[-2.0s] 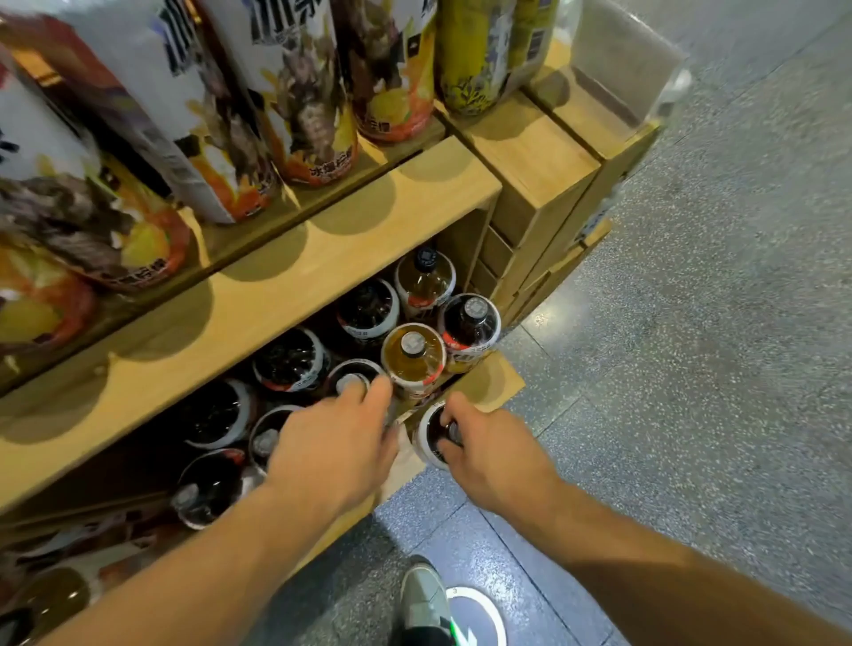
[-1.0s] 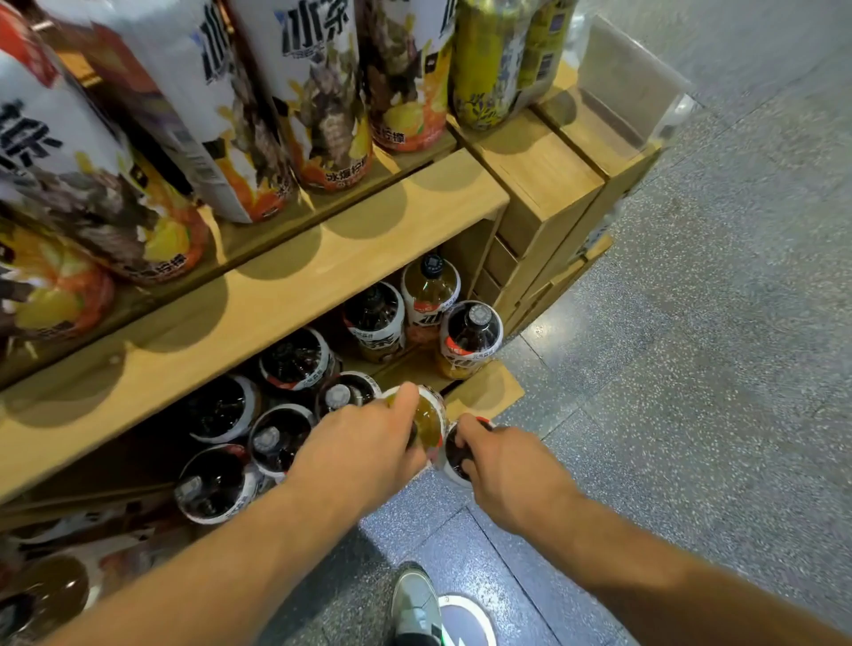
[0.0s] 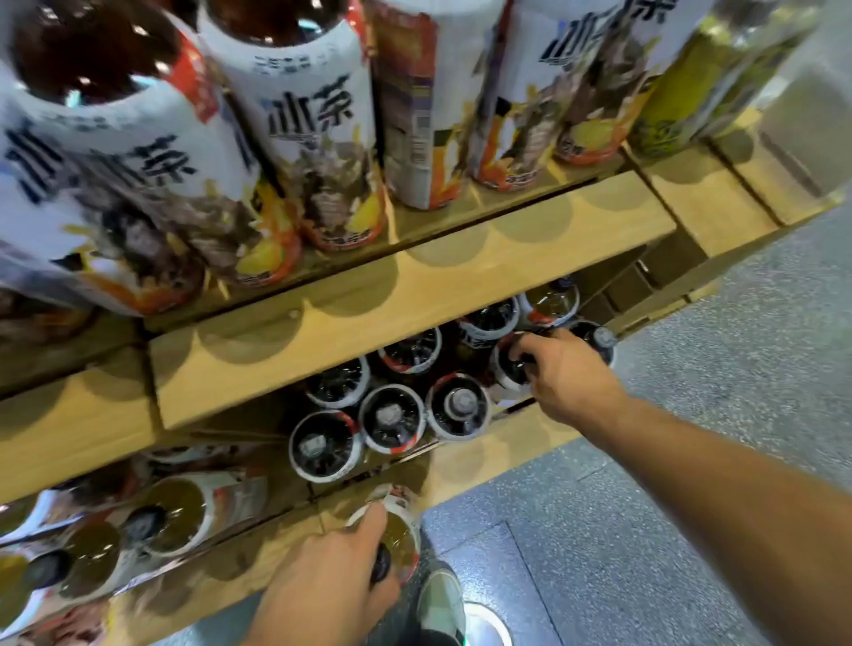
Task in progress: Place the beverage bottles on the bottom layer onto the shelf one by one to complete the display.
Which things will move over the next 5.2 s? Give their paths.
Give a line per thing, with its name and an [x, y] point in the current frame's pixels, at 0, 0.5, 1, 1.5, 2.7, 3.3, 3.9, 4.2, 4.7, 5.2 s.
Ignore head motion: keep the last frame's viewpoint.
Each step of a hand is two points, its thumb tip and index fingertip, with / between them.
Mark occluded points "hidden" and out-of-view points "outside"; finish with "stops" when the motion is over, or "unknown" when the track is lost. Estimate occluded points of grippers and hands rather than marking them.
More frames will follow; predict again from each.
yellow iced tea bottle: [389, 535] [300, 604] outside outside outside outside outside outside stops
left hand: [404, 567]/[382, 508] [315, 627]/[299, 533] outside outside outside unknown
right hand: [533, 368]/[510, 348] [364, 590]/[339, 528] outside/[131, 644] outside outside outside outside outside outside outside

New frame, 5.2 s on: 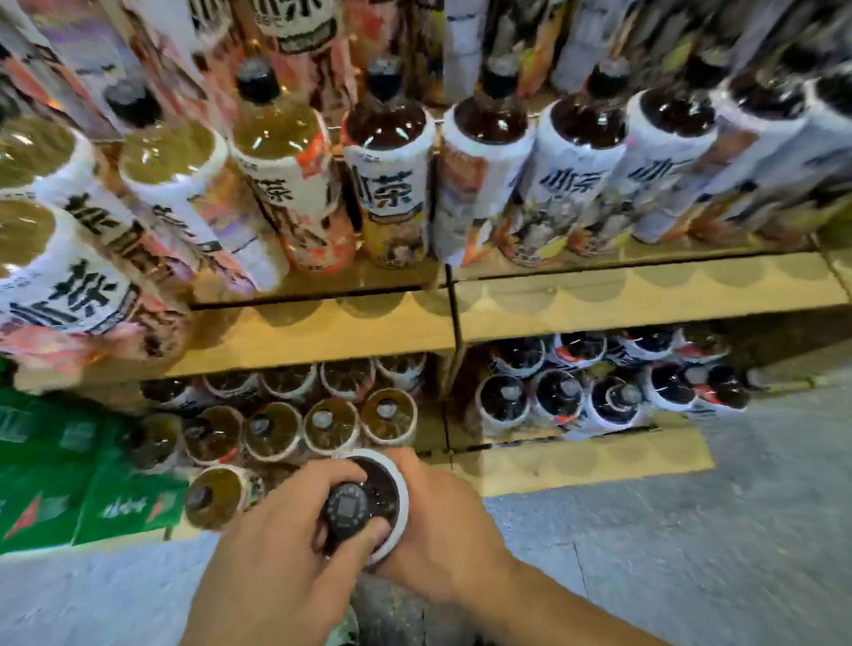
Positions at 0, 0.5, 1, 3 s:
dark iced tea bottle: [365, 506] [764, 509] [806, 476] hidden
left hand: [395, 550]/[379, 483] [832, 464]/[796, 459] [755, 362]/[729, 339] unknown
right hand: [345, 537]/[363, 461] [730, 539]/[762, 486] [771, 501]/[822, 472] unknown

